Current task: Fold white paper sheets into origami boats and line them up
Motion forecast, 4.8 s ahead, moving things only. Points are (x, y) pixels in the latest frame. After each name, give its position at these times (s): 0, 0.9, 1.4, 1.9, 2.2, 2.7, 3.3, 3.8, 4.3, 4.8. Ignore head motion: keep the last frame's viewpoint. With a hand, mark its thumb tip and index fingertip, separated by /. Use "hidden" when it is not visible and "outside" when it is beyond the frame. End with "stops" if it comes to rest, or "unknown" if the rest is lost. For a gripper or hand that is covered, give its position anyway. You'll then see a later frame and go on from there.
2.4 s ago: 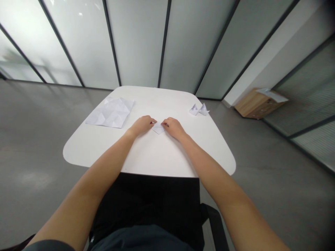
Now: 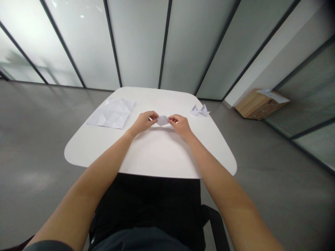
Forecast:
small folded white paper boat: (163, 121) (161, 127) (160, 127) stops
left hand: (156, 121)/(158, 119) (157, 131)/(158, 129) (157, 132)/(157, 126) (154, 129)/(154, 127) (153, 129)/(154, 128) (154, 129)/(154, 129) (155, 125)/(155, 122) (155, 125)/(158, 124) (159, 126)/(158, 123) (153, 125)/(157, 124)
right hand: (167, 120)/(167, 121) (166, 129)/(163, 128) (164, 129)/(162, 127) (163, 129)/(162, 128) (163, 129)/(163, 129) (165, 129)/(163, 129) (165, 125)/(163, 126) (164, 125)/(161, 124) (161, 125)/(159, 123) (166, 126)/(160, 124)

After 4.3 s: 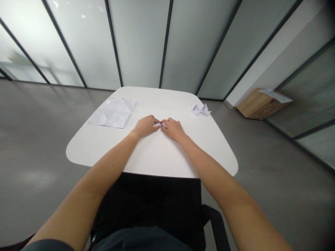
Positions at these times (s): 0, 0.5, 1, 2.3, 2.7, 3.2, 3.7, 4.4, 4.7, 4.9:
right hand: (162, 125)/(161, 123) (167, 126)/(162, 123) (163, 127)/(161, 123) (164, 123)/(162, 119) (163, 127)/(159, 121) (164, 129)/(158, 124) (162, 127)/(158, 122) (161, 129)/(159, 119) (160, 128)/(158, 116) (160, 125)/(161, 114)

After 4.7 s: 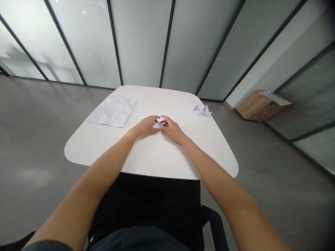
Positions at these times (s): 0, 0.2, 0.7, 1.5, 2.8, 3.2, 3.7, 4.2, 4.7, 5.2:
small folded white paper boat: (159, 126) (159, 125) (163, 125) (163, 118) (163, 125) (163, 126) (164, 123) (184, 112) (187, 110) (188, 110)
left hand: (160, 131)/(161, 119) (160, 130)/(161, 118) (163, 121)/(162, 120) (156, 114)/(157, 114) (159, 125)/(160, 124) (158, 125)/(159, 125) (159, 121)/(160, 115) (157, 123)/(159, 120) (157, 124)/(158, 123) (151, 121)/(154, 119)
right hand: (161, 128)/(160, 116) (161, 125)/(162, 114) (164, 121)/(163, 119) (171, 117)/(172, 117) (166, 124)/(168, 124) (166, 124)/(168, 125) (170, 123)/(171, 123) (190, 114)/(189, 114) (191, 111)/(191, 109) (175, 119)/(174, 117)

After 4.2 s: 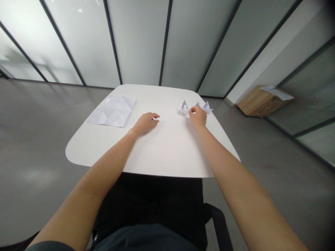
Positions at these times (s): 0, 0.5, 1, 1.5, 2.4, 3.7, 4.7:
creased white paper sheet: (113, 112) (113, 112) (113, 112) (112, 110) (133, 112) (158, 126) (160, 126)
left hand: (157, 121)/(159, 118) (157, 122)/(159, 121) (152, 120)/(154, 118) (132, 115)/(134, 108) (147, 116)/(149, 115) (154, 129)/(154, 119) (147, 120)/(146, 119)
right hand: (191, 112)/(190, 111) (192, 109)/(191, 106) (176, 117)/(175, 114) (174, 121)/(173, 118) (174, 121)/(172, 118) (172, 125)/(170, 122) (175, 122)/(174, 122)

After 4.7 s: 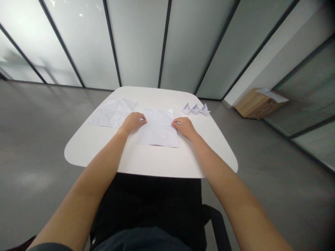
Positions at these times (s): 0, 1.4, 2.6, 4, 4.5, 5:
left hand: (146, 122)/(144, 121) (143, 123)/(143, 114) (144, 125)/(147, 126) (155, 130)/(157, 123) (149, 125)/(152, 125) (149, 125)/(153, 125)
right hand: (173, 124)/(172, 123) (176, 126)/(176, 116) (178, 127)/(174, 128) (163, 130)/(162, 123) (168, 127)/(168, 122) (168, 127)/(168, 122)

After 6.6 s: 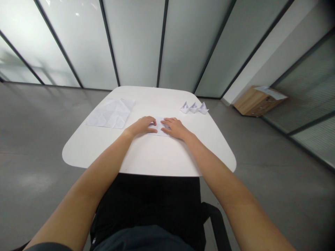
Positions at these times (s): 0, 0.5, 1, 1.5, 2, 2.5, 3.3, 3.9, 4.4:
left hand: (157, 131)/(156, 126) (151, 131)/(150, 124) (150, 127)/(147, 124) (151, 128)/(148, 115) (150, 125)/(149, 106) (149, 124)/(153, 116) (155, 126)/(154, 124) (158, 128)/(158, 124) (159, 128)/(161, 124)
right hand: (161, 129)/(161, 122) (167, 131)/(168, 121) (166, 125)/(165, 122) (161, 127)/(158, 122) (161, 127)/(158, 122) (161, 127)/(158, 122) (161, 128)/(158, 121) (163, 127)/(159, 126) (168, 126)/(173, 120)

